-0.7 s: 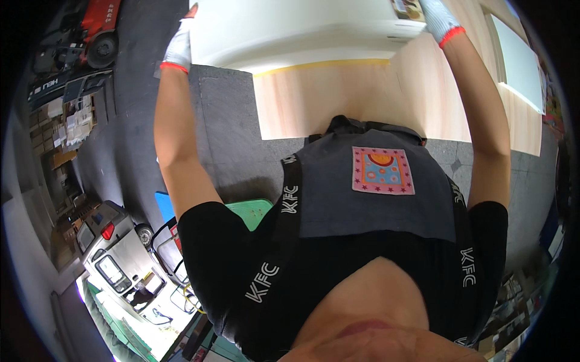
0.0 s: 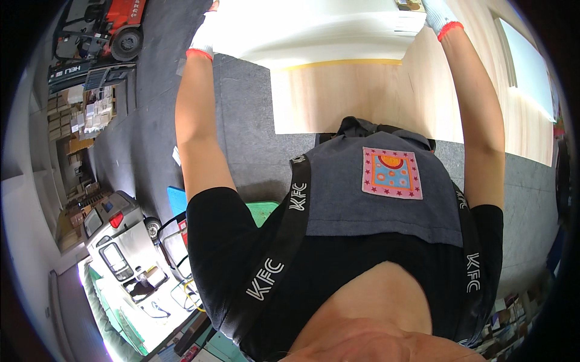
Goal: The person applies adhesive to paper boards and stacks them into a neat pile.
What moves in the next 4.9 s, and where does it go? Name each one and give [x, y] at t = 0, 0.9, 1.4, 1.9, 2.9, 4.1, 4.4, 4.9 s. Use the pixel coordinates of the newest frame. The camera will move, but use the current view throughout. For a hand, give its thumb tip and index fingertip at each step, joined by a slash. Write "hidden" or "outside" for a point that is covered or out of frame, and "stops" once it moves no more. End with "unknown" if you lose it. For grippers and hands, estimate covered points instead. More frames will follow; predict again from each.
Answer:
stack of white paper boards with printed edge: [317, 16] outside outside [322, 0] [317, 3] outside [295, 1] outside
left hand: [215, 1]/outside [216, 8]/[227, 8] [209, 10]/[217, 13] [213, 9]/[227, 14] [204, 20]/[221, 27] [221, 14]/[232, 8] [233, 4]/[241, 17] [216, 4]/[193, 4]
right hand: outside outside outside outside [370, 62]/[398, 28] outside outside outside

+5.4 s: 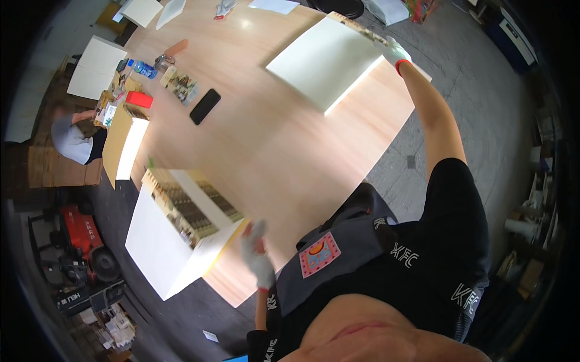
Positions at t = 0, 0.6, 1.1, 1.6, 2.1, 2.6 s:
stack of white paper boards with printed edge: [328, 62] [320, 77] [315, 93] [339, 125] [336, 190] [295, 214]
left hand: [257, 238]/[250, 224] [308, 158]/[305, 155] [356, 183]/[358, 180] [370, 185]/[368, 179] [318, 225]/[305, 225] [290, 267]/[261, 259]
right hand: [372, 41]/[384, 35] [384, 113]/[382, 124] [272, 80]/[258, 66] [299, 89]/[299, 71] [338, 129]/[345, 115] [332, 152]/[320, 143]

